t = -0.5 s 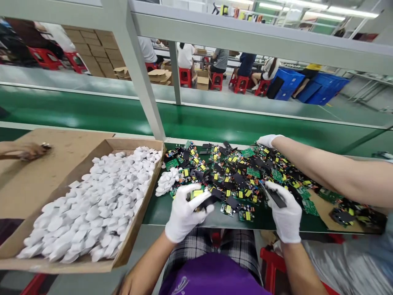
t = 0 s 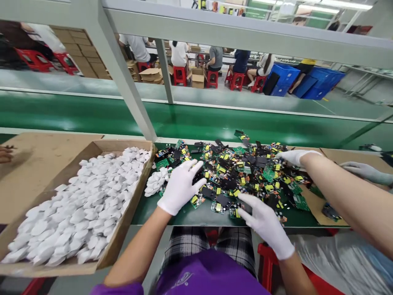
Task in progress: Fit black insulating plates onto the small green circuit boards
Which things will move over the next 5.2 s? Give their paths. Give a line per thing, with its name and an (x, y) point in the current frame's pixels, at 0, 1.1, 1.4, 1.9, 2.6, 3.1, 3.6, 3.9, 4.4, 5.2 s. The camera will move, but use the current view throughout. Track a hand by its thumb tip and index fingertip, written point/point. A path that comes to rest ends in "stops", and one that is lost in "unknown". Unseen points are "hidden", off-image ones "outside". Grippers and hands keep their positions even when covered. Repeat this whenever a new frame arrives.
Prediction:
small green circuit board with yellow parts: hidden hidden hidden hidden hidden hidden (172, 178) (185, 180) (215, 189) (212, 196)
left hand: (203, 180)/(203, 163) (166, 183)/(168, 176) (167, 188)/(166, 176) (140, 210)/(146, 194) (160, 197)/(160, 182) (175, 182)/(172, 169) (178, 178)/(174, 172) (184, 172)/(178, 174) (209, 182)/(211, 185) (207, 201)/(210, 197)
right hand: (241, 208)/(238, 194) (236, 217)/(234, 199) unknown

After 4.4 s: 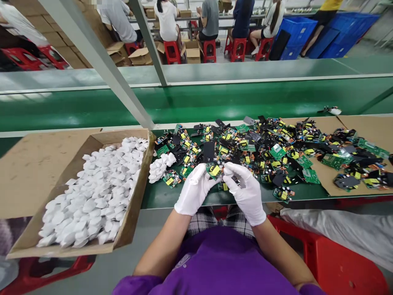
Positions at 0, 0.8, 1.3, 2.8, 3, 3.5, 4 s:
black insulating plates: hidden hidden (232, 190) (229, 176) (227, 179) (230, 187) hidden
small green circuit board with yellow parts: (214, 170) (213, 178) (213, 184) (215, 182) (215, 184) (218, 185) (225, 187)
left hand: (207, 164)/(211, 167) (208, 183)/(211, 179) (212, 185)/(214, 182) (220, 185)/(224, 190) (219, 184)/(222, 189) (215, 179)/(221, 182) (221, 185)/(224, 197)
right hand: (225, 179)/(226, 166) (237, 174)/(234, 163) (221, 192)/(220, 180) (225, 193)/(225, 181) (227, 188)/(229, 180) (235, 184)/(231, 181) (223, 192)/(220, 182)

